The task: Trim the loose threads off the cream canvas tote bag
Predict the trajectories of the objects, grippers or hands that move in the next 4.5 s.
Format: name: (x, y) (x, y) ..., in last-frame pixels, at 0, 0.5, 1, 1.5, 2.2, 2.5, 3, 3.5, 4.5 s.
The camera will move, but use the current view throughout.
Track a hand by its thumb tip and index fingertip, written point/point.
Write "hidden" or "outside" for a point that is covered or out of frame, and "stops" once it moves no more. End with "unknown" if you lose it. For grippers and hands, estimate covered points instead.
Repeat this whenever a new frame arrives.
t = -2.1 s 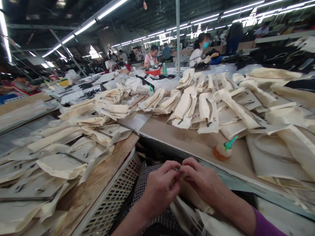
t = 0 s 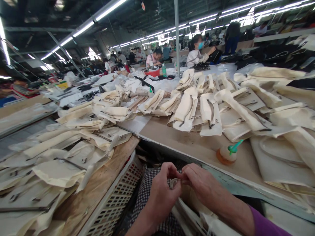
cream canvas tote bag: (193, 212) (192, 214) (193, 220) (196, 220) (196, 220) (197, 220) (199, 220) (203, 221) (203, 216)
left hand: (177, 182)/(177, 174) (180, 195)/(179, 185) (175, 196)/(180, 187) (179, 194)/(181, 186) (183, 196)/(183, 187) (182, 196)/(183, 185) (181, 196)/(184, 184) (182, 194)/(186, 192) (179, 188)/(181, 196)
right hand: (187, 179)/(184, 184) (191, 180)/(187, 186) (195, 186)/(189, 193) (190, 192)/(191, 201) (184, 189)/(182, 190) (182, 181)/(184, 189) (185, 185)/(185, 195) (186, 185)/(186, 191) (192, 184)/(190, 190)

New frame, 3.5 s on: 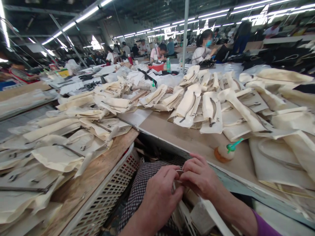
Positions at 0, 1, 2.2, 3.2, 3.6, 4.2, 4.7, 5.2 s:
cream canvas tote bag: (196, 211) (196, 207) (197, 214) (194, 199) (191, 197) (186, 199) (185, 207) (189, 209)
left hand: (177, 186)/(182, 184) (175, 180)/(177, 187) (182, 187)/(191, 188) (180, 172)/(185, 177) (178, 170)/(182, 172) (172, 169)/(176, 173) (168, 175)/(168, 185) (172, 178)/(169, 175)
right hand: (182, 178)/(182, 183) (188, 177)/(186, 182) (190, 179)/(191, 183) (186, 183)/(183, 176) (184, 179)/(181, 174) (179, 180)/(178, 176) (175, 187)/(177, 183) (179, 179)/(180, 183)

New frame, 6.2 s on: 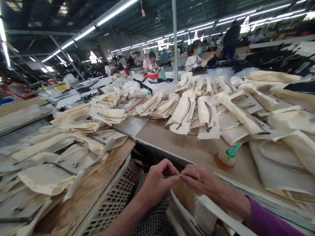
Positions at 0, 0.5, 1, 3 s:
cream canvas tote bag: (194, 210) (190, 210) (190, 215) (194, 219)
left hand: (178, 179)/(174, 176) (172, 184)/(174, 181) (171, 184)/(173, 188) (178, 179)/(183, 188)
right hand: (181, 177)/(185, 188) (181, 178)/(188, 190) (183, 181)/(187, 192) (196, 186)/(191, 189)

